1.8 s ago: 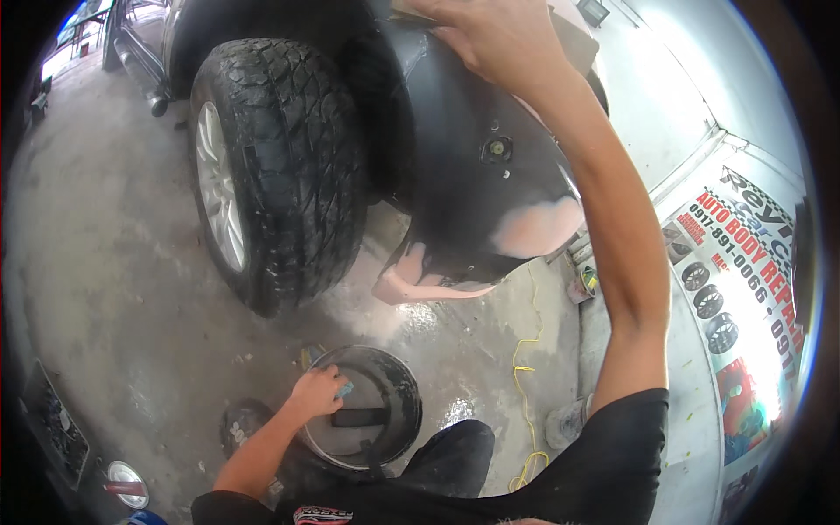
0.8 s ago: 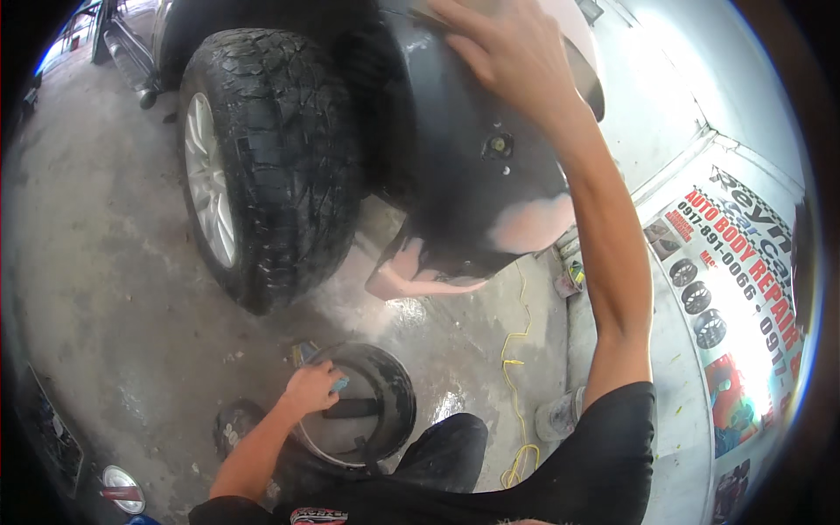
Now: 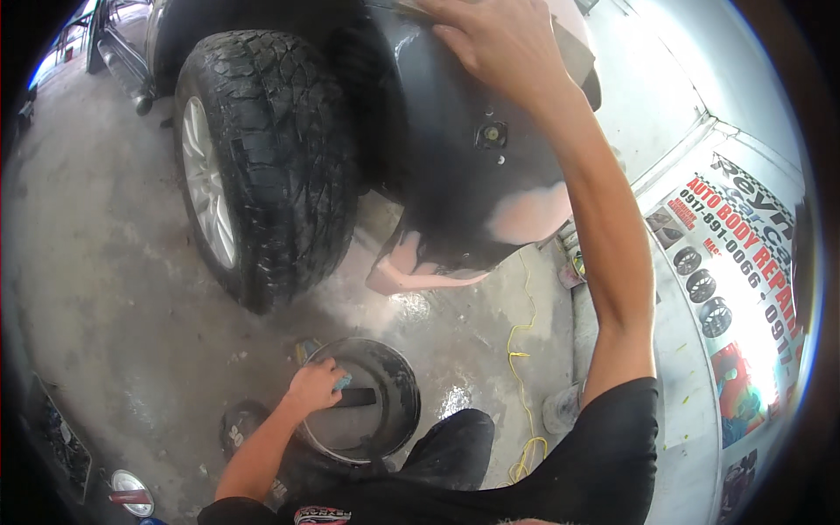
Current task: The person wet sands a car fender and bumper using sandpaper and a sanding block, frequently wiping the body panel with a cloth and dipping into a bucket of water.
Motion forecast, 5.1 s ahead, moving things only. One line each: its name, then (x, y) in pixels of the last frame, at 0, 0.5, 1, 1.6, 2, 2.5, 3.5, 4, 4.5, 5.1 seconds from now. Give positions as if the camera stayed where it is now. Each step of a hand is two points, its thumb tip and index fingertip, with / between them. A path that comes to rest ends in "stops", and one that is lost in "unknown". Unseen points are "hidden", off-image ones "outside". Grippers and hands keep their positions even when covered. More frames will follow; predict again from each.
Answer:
wooden sanding block with sandpaper: (499, 18) (514, 33) (541, 55) (484, 13) (480, 10) (505, 26) (542, 69) (578, 125) (503, 317) (457, 339)
blue cloth: (341, 382) (340, 383) (343, 380) (342, 382) (339, 380) (341, 378) (337, 378) (341, 371) (409, 48) (517, 227)
left hand: (337, 394)/(342, 374) (336, 393)/(341, 375) (337, 391)/(342, 373) (334, 392)/(339, 374) (334, 390)/(337, 373) (338, 391)/(339, 373) (336, 389)/(342, 369) (336, 381)/(343, 360) (415, 57)/(417, 12) (491, 234)/(527, 223)
right hand: (456, 27)/outside (480, 45)/(450, 8) (501, 57)/(476, 17) (434, 16)/outside (431, 17)/outside (461, 25)/outside (498, 67)/(486, 31) (544, 123)/(537, 84) (490, 321)/(510, 295) (449, 339)/(461, 316)

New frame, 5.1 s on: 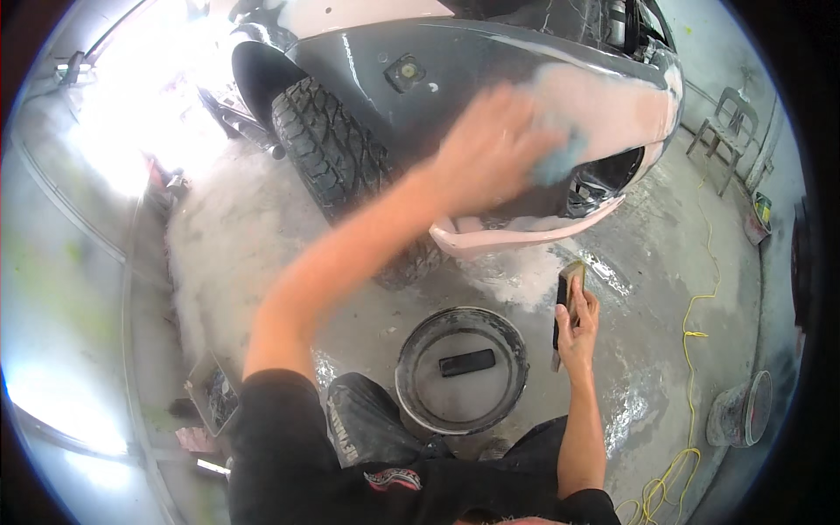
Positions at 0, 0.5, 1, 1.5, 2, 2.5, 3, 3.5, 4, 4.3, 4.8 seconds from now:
wooden sanding block with sandpaper: (568, 308) (636, 155) outside outside outside outside (601, 3) outside outside outside outside
blue cloth: (554, 147) (466, 367) (453, 359) (451, 355) (454, 353) (456, 351) (455, 346) (450, 347) (446, 344) (449, 343) (395, 241)
left hand: (531, 167)/(556, 137) (461, 377)/(470, 360) (444, 366)/(454, 353) (451, 366)/(452, 345) (455, 363)/(456, 344) (455, 361)/(456, 341) (455, 359)/(456, 339) (454, 359)/(452, 339) (458, 355)/(453, 339) (457, 352)/(451, 338) (401, 243)/(394, 232)
right hand: (558, 308)/(573, 279) (616, 185)/(624, 137) (481, 18)/outside (435, 13)/outside (465, 6)/outside (377, 12)/(336, 4) (589, 29)/outside (415, 14)/outside (383, 16)/(335, 3) outside outside

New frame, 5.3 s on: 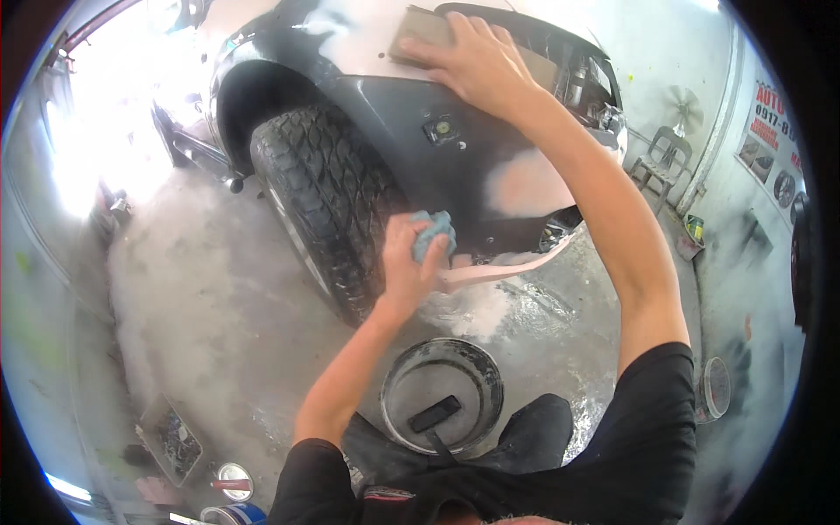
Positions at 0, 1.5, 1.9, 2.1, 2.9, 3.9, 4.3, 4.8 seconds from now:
wooden sanding block with sandpaper: (472, 55) (390, 34) (400, 42) (452, 16) (548, 105) (463, 380) (457, 383) (477, 384)
blue cloth: (432, 235) (434, 375) (432, 377) (437, 376) (351, 228) (485, 88) (450, 238) (428, 411)
left hand: (444, 242)/(433, 231) (444, 377)/(434, 371) (444, 379)/(434, 372) (447, 382)/(436, 374) (372, 227)/(358, 218) (502, 109)/(515, 92) (451, 262)/(478, 251) (430, 420)/(431, 405)
right hand: (429, 59)/(399, 42) (356, 60)/(327, 49) (375, 56)/(346, 40) (408, 32)/(382, 13) (511, 124)/(482, 91) (441, 398)/(428, 377) (442, 388)/(436, 366) (484, 356)/(469, 357)

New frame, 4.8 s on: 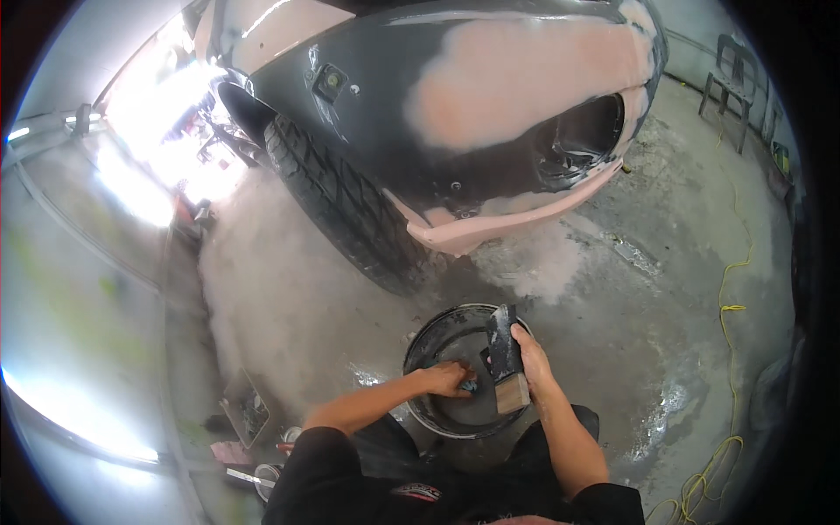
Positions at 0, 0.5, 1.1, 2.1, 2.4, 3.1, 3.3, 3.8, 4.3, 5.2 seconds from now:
wooden sanding block with sandpaper: (507, 360) (505, 362) (506, 361) (522, 350) (548, 361) (551, 350) (521, 349) (558, 309) (595, 327) (585, 338)
blue cloth: (467, 385) hidden hidden (503, 32) (512, 103) (377, 72) (383, 52) (527, 2) (501, 73) (452, 195)
left hand: (468, 395)/(472, 378) (456, 401)/(457, 393) (459, 383)/(467, 374) (546, 66)/(574, 51) (495, 106)/(537, 108) (396, 101)/(430, 72) (401, 71)/(425, 35) (577, 26)/(588, 2) (628, 85)/(639, 76) (470, 236)/(503, 232)
right hand: (514, 326)/(500, 326) (516, 328)/(502, 328) (514, 326)/(502, 321) (536, 316)/(517, 322) (563, 329)/(553, 323) (578, 322)/(577, 312) (549, 321)/(546, 311) (591, 290)/(578, 284) (634, 317)/(621, 312) (628, 323)/(615, 315)

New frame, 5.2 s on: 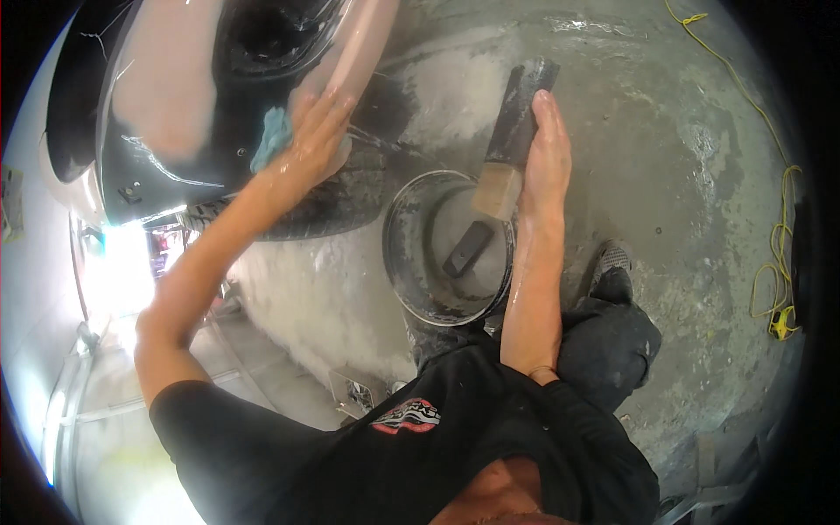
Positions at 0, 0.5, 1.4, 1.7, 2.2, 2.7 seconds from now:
wooden sanding block with sandpaper: (514, 139) (497, 148) (521, 144) (508, 123) (522, 128) (544, 121)
blue cloth: (277, 136) (482, 228) (425, 201) (125, 153) (95, 145) (98, 150)
left hand: (326, 145)/(350, 115) (476, 243)/(479, 223) (416, 202)/(414, 177) (169, 156)/(124, 140) (99, 148)/(84, 140) (112, 131)/(98, 120)
right hand: (541, 89)/(537, 90) (517, 98)/(495, 103) (536, 99)/(517, 104) (524, 74)/(501, 76) (544, 85)/(522, 84) (569, 88)/(547, 84)

